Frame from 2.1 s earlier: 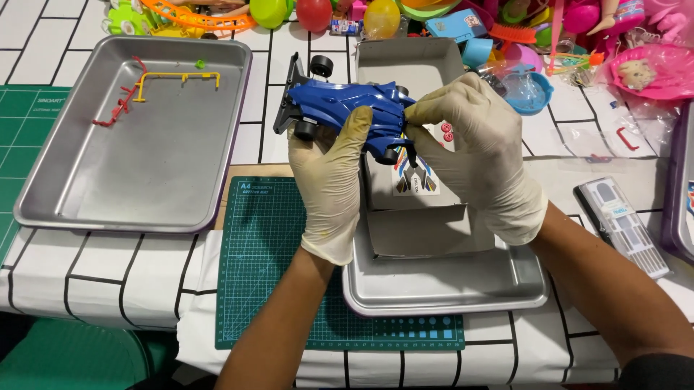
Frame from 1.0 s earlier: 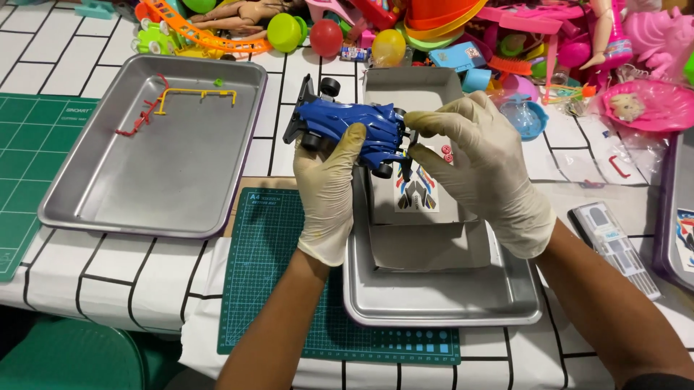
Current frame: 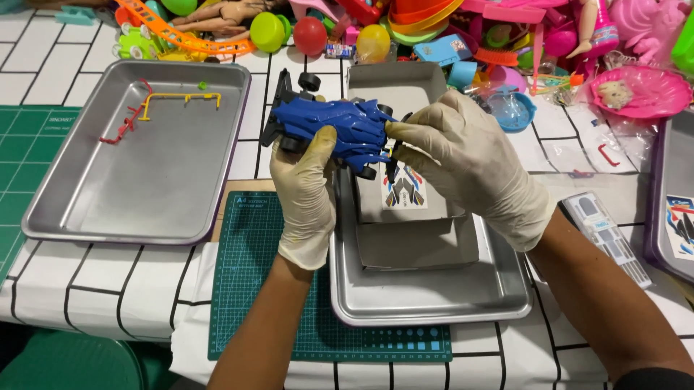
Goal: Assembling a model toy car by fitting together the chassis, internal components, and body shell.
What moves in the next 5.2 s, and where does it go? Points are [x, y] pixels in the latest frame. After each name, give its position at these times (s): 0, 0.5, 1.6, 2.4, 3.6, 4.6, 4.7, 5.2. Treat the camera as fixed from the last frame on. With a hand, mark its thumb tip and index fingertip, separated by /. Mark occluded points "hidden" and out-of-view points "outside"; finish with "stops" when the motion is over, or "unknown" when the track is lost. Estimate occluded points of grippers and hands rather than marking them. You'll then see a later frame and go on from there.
blue model toy car: [331, 127] [331, 126] [362, 137] [366, 147] [390, 160] stops
left hand: [330, 127]/[319, 106] [332, 126]/[316, 108] [369, 137]/[351, 114] [370, 137]/[335, 106] [395, 161]/[366, 112] [391, 159]/[359, 110] stops
right hand: [393, 146]/[392, 125] [389, 141]/[394, 123] [413, 136]/[404, 105] [429, 159]/[430, 142] [425, 102]/[424, 98] [428, 102]/[423, 98] [427, 105]/[424, 98] [432, 103]/[425, 88]

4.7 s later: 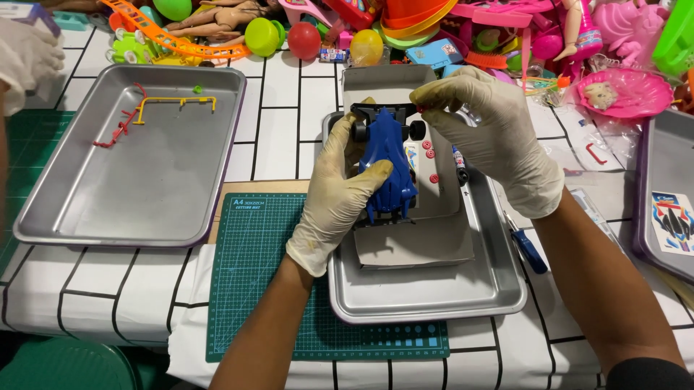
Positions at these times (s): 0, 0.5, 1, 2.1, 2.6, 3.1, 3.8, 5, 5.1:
blue model toy car: [386, 160] [385, 162] [384, 164] [372, 163] [371, 168] [367, 161] [359, 159] [348, 157] [350, 158]
small red guide roller: [421, 108] [419, 106] [419, 109] [393, 107] [397, 110] [390, 99] [376, 94] [364, 96] [366, 97]
left hand: [387, 161]/[356, 111] [385, 159]/[355, 114] [388, 158]/[364, 110] [379, 149]/[355, 120] [370, 154]/[361, 126] [358, 150]/[352, 121] [347, 145]/[346, 119] [360, 144]/[342, 122] [363, 144]/[345, 124]
right hand: [422, 107]/[419, 100] [427, 106]/[421, 91] [422, 109]/[419, 99] [443, 131]/[443, 131] [428, 136]/[435, 126] [398, 123]/[404, 125] [405, 120]/[402, 114] [395, 183]/[384, 157] [408, 167]/[395, 137]

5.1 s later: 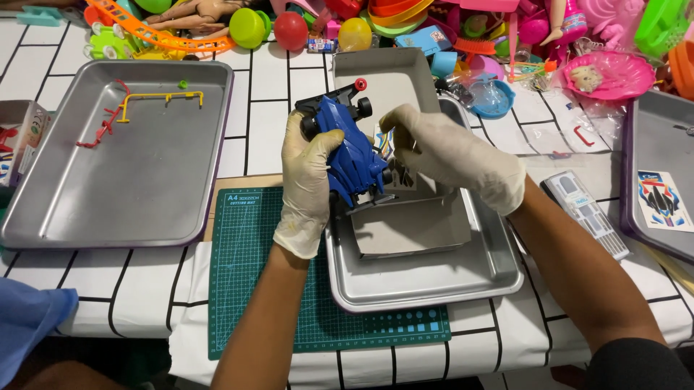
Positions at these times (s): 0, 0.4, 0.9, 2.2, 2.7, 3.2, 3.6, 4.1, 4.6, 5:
blue model toy car: [346, 147] [350, 148] [370, 149] [375, 158] [379, 164] [384, 164] [390, 168] stops
small red guide roller: [360, 85] [364, 86] [367, 86] [379, 97] [389, 104] [394, 103] [399, 107] stops
left hand: [358, 133]/[339, 113] [363, 135]/[343, 114] [368, 138]/[341, 108] [383, 148]/[354, 107] [384, 150]/[365, 111] [391, 150]/[371, 121] [399, 155]/[378, 111] [402, 157]/[381, 112] stops
right hand: [403, 155]/[388, 126] [391, 128]/[387, 102] [411, 111]/[408, 87] [418, 104]/[422, 80] [418, 106]/[418, 85] [413, 105]/[416, 87] [403, 103]/[414, 82] [405, 101]/[413, 90] [403, 100]/[412, 89] [404, 100]/[406, 93]

